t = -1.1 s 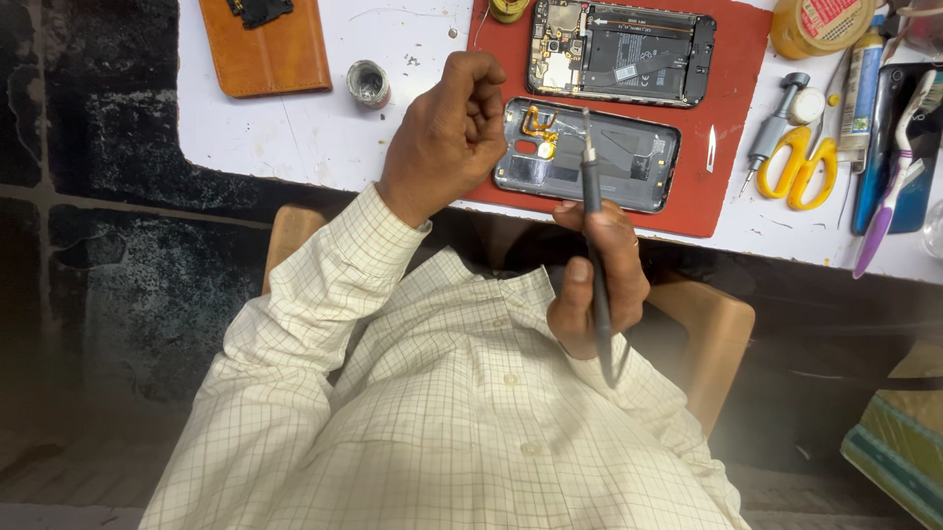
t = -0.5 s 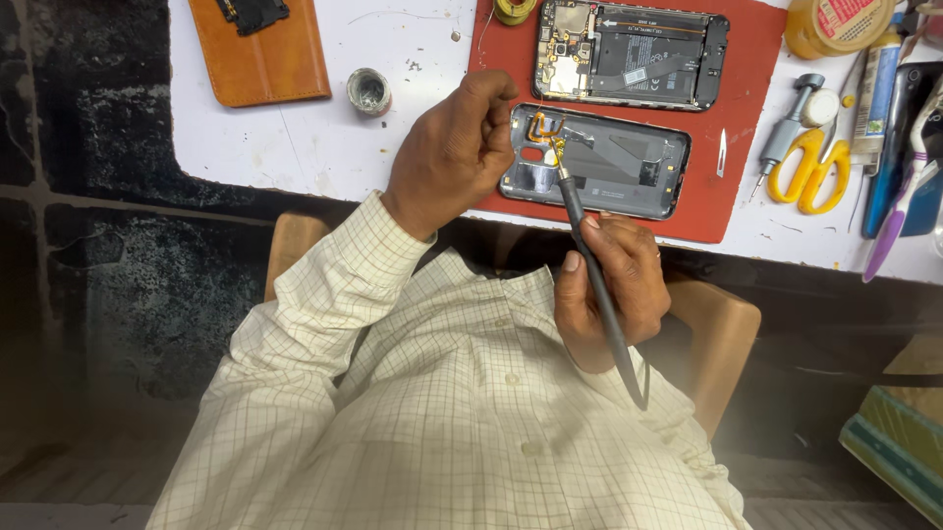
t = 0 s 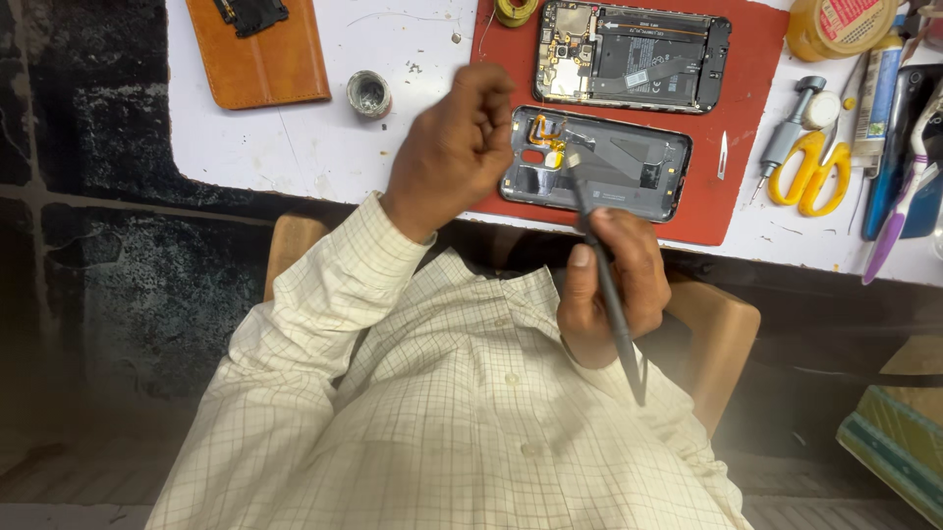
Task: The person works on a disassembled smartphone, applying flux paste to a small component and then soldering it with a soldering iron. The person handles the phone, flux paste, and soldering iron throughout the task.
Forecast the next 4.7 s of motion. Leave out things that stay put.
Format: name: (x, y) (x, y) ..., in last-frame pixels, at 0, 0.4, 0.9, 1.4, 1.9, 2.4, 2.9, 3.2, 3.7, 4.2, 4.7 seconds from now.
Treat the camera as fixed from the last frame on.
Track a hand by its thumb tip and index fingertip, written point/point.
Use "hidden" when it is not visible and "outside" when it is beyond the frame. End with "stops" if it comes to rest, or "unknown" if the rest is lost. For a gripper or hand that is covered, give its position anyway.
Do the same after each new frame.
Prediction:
soldering iron with dark gray handle: (598, 253) (596, 128) (583, 126) (575, 121) (659, 187) (635, 225) (609, 238) (601, 242) (590, 240) (572, 240) (565, 238)
left hand: (505, 127)/(501, 85) (510, 121)/(480, 68) (509, 125)/(480, 75) (510, 128)/(481, 80) (504, 124)/(494, 79) (510, 126)/(507, 90) (512, 123)/(521, 99) (509, 122)/(520, 95) stops
right hand: (585, 236)/(602, 209) (550, 137)/(567, 114) (536, 130)/(556, 112) (532, 129)/(549, 108) (599, 204)/(633, 191) (611, 243)/(619, 216) (594, 250)/(614, 218) (589, 246)/(604, 217) (574, 236)/(586, 208) (557, 224)/(567, 199) (547, 218)/(557, 190)

